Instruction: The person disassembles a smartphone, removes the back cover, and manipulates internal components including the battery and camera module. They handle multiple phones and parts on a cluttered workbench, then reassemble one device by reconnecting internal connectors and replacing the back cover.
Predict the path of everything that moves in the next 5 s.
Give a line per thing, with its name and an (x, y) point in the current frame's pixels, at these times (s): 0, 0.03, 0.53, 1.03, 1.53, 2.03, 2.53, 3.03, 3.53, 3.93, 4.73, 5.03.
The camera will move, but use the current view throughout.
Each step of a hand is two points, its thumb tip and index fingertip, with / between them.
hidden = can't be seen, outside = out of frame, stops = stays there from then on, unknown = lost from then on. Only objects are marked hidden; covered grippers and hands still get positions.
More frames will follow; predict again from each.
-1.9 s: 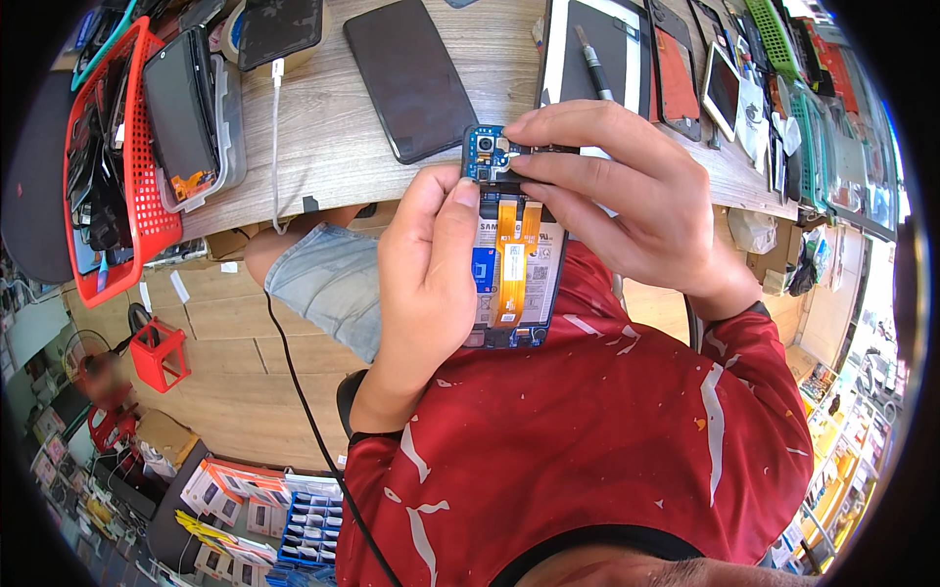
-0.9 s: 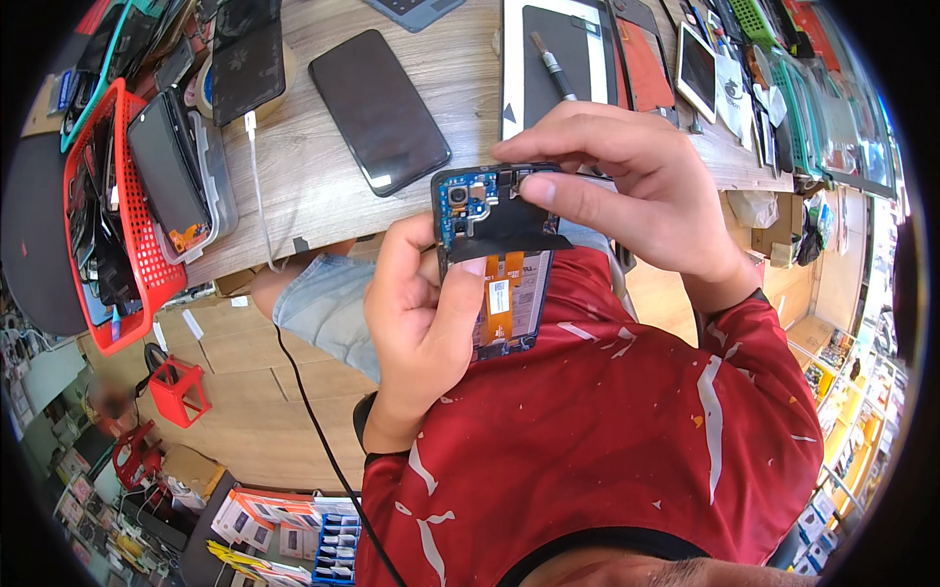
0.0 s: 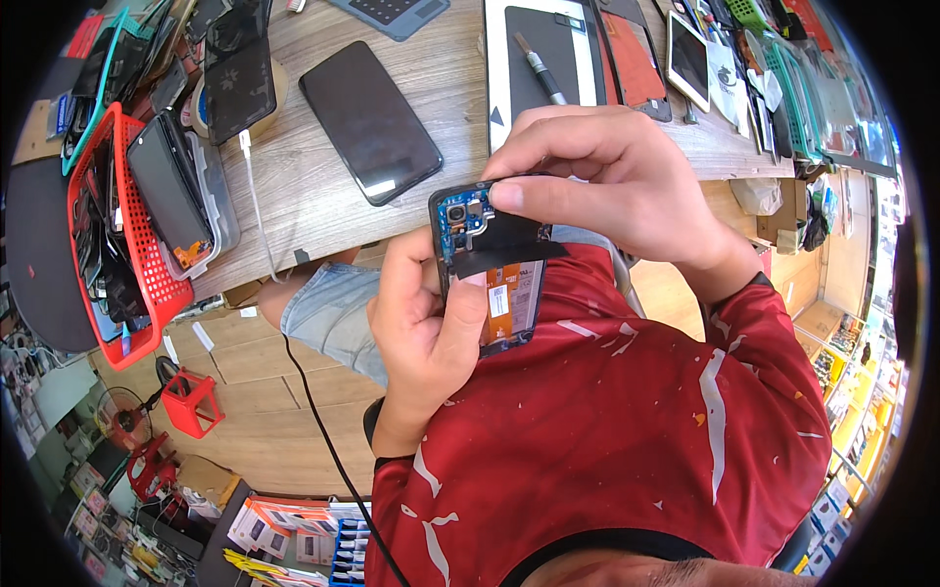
opened smartphone with black film over its board: (493, 271) (493, 271) (476, 251) (474, 248) (472, 250) (470, 247) (474, 243) (482, 249) (483, 249) (488, 249) (501, 249) (501, 251)
left hand: (471, 266)/(451, 226) (472, 266)/(451, 227) (465, 261)/(422, 218) (463, 263)/(420, 224) (470, 265)/(422, 230) (461, 253)/(429, 227) (465, 251)/(434, 227) (478, 255)/(442, 229) (476, 252)/(453, 232) (489, 248)/(457, 236) (508, 264)/(465, 228) (497, 259)/(462, 229)
right hand: (507, 202)/(490, 193) (505, 202)/(489, 192) (529, 189)/(487, 159) (528, 194)/(483, 162) (525, 192)/(486, 176) (517, 184)/(478, 160) (514, 194)/(479, 152) (508, 205)/(493, 166) (511, 201)/(485, 159) (494, 197)/(469, 170) (496, 202)/(480, 181) (492, 198)/(475, 177)

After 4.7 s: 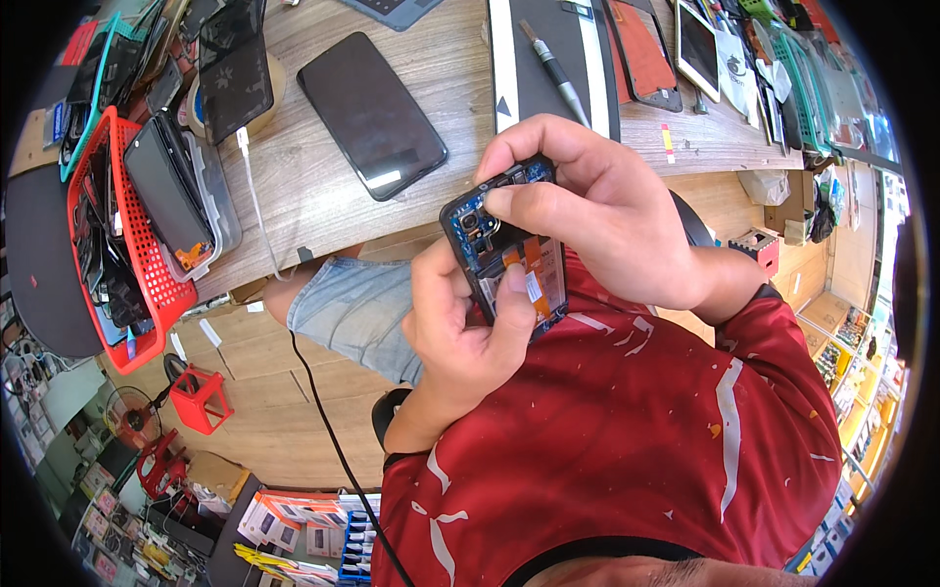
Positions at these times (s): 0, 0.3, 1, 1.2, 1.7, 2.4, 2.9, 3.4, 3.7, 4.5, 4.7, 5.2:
opened smartphone with black film over its board: (510, 251) (510, 254) (504, 253) (504, 249) (501, 251) (488, 249) (486, 249) stops
left hand: (517, 267)/(473, 230) (505, 261)/(470, 230) (497, 259)/(470, 209) (509, 261)/(468, 200) (472, 240)/(461, 202) (448, 227)/(446, 205) (452, 233)/(450, 217) (488, 243)/(452, 193) (483, 242)/(448, 195) (489, 243)/(453, 198) stops
right hand: (505, 203)/(487, 181) (500, 199)/(482, 177) (519, 167)/(485, 153) (516, 159)/(484, 146) (513, 162)/(483, 146) (514, 193)/(482, 139) (512, 195)/(482, 140) (511, 170)/(480, 123) (528, 231)/(481, 104) (490, 225)/(448, 120) (490, 224)/(445, 125) (492, 227)/(442, 127)

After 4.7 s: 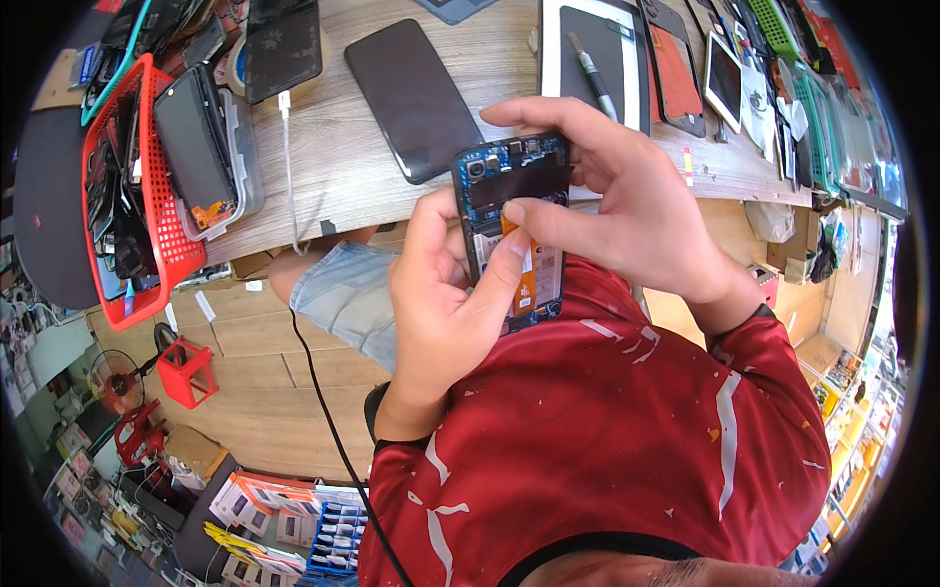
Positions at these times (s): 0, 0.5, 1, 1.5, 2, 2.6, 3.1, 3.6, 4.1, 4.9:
opened smartphone with black film over its board: (514, 235) (513, 234) (475, 221) (476, 219) (470, 219) (458, 217) (456, 221) (448, 228) (436, 229) (407, 248)
left hand: (518, 236)/(488, 189) (519, 239)/(493, 192) (480, 225)/(436, 178) (481, 224)/(435, 176) (477, 232)/(428, 184) (456, 202)/(417, 178) (467, 212)/(420, 191) (457, 222)/(416, 200) (442, 217)/(395, 195) (397, 226)/(354, 200)
right hand: (524, 216)/(493, 117) (526, 219)/(491, 118) (520, 206)/(489, 92) (497, 192)/(476, 98) (496, 197)/(476, 96) (492, 190)/(466, 99) (500, 195)/(469, 104) (487, 201)/(457, 103) (474, 200)/(442, 109) (426, 182)/(417, 130)

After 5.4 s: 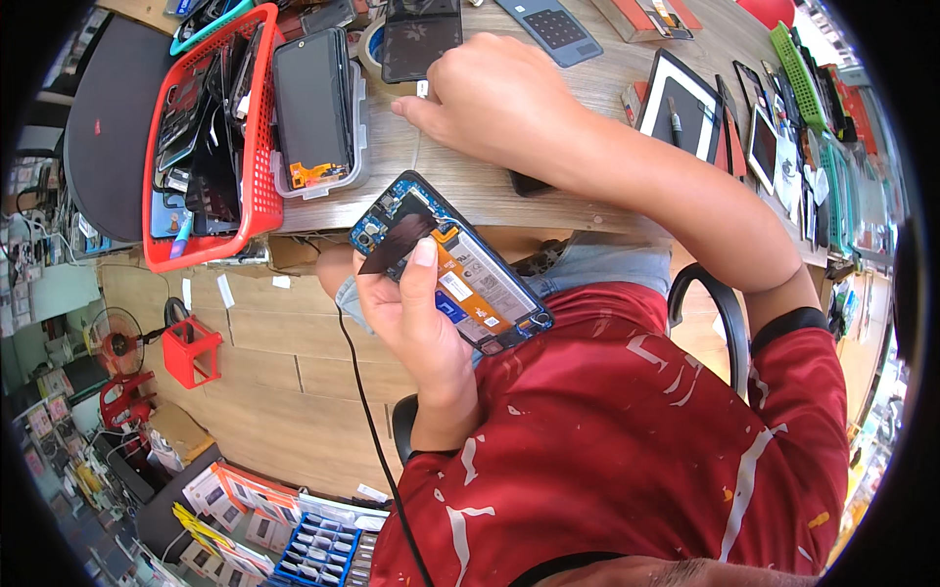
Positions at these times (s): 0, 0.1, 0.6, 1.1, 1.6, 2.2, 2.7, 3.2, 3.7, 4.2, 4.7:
opened smartphone with black film over its board: (451, 267) (447, 267) (449, 271) (423, 276) (373, 263) (355, 255) (369, 258) (380, 241) (436, 226) (450, 220) (451, 216)
white charging cable: (416, 151) (414, 148) (418, 148) (416, 161) (455, 187) (478, 277) (491, 277) (505, 272) hidden hidden hidden
left hand: (408, 245)/(403, 222) (402, 244)/(395, 220) (401, 245)/(390, 221) (365, 256)/(365, 230) (296, 252)/(323, 194) (266, 270)/(290, 179) (260, 296)/(290, 186) (265, 281)/(314, 162) (311, 251)/(398, 143) (349, 228)/(419, 147) (361, 199)/(399, 119)
right hand: (417, 110)/(455, 104) (413, 105)/(451, 99) (411, 87)/(443, 91) (414, 91)/(436, 91) (446, 151)/(461, 145) (497, 289)/(476, 275) (507, 282)/(494, 282) (518, 279)/(509, 278) (479, 315)/(463, 183) (477, 337)/(464, 182) (479, 332)/(456, 187)

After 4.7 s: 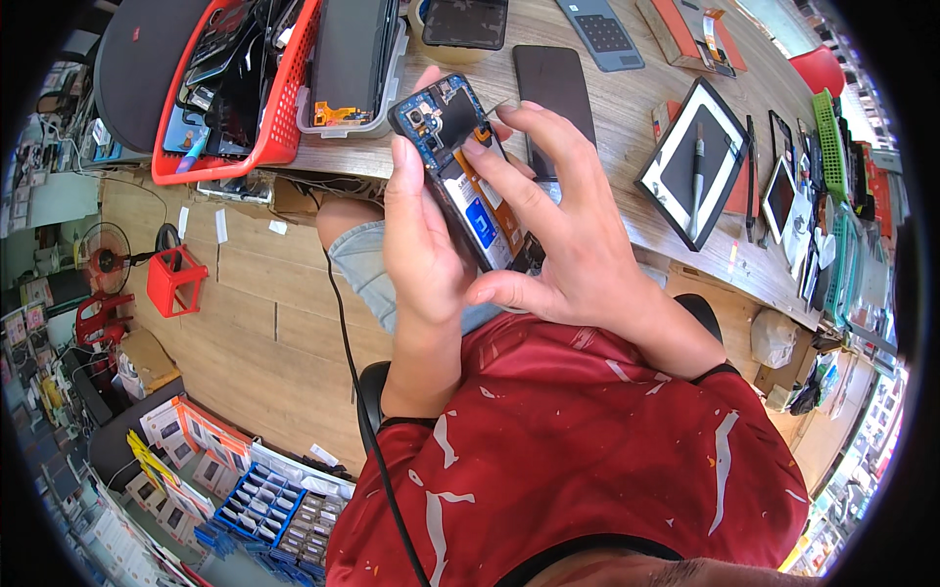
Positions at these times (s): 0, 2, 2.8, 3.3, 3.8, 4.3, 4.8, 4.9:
opened smartphone with black film over its board: (464, 179) (457, 164) (466, 146) (474, 145) stops
white charging cable: hidden (455, 283) (453, 256) stops
opened smartphone with cracked screen and silver shields: (464, 21) (464, 21) (464, 21) (464, 21) (464, 21) (465, 2) outside outside
left hand: (381, 141)/(435, 77) (425, 183)/(419, 161) (429, 177)/(417, 149) (406, 176)/(409, 161) (396, 178)/(398, 187) (492, 37)/outside (510, 17)/outside (505, 12)/outside
right hand: (466, 300)/(477, 151) (531, 238)/(522, 193) (523, 258)/(514, 220) (522, 255)/(527, 249) (513, 255)/(552, 262) (522, 245)/(530, 246) stops

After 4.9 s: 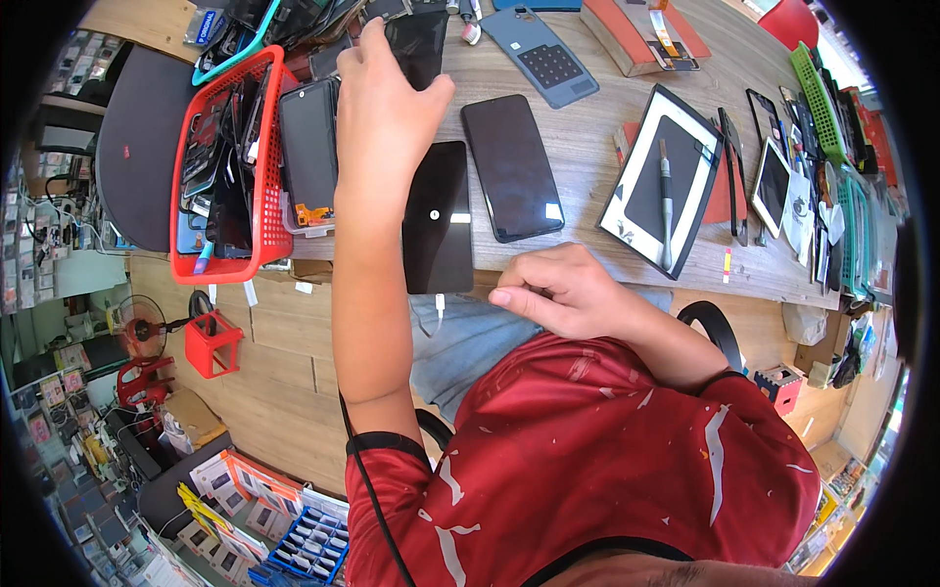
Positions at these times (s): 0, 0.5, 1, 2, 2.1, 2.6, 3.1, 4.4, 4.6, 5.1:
opened smartphone with cracked screen and silver shields: (414, 48) (382, 123) (490, 248) (496, 258) (493, 258) (479, 245) (473, 232) stops
left hand: (444, 74)/(372, 22) (303, 156)/(374, 78) (435, 314)/(454, 182) (449, 313)/(503, 202) (445, 316)/(498, 198) (423, 291)/(469, 188) (403, 268)/(469, 161) (421, 285)/(459, 169) (426, 293)/(462, 170) (437, 292)/(456, 170)
right hand: (498, 303)/(508, 297) (498, 296)/(508, 295) (536, 303)/(556, 298) (543, 309)/(566, 307) (543, 310)/(564, 306) (541, 302)/(537, 294) (539, 276)/(548, 280) (535, 282)/(523, 278) stops

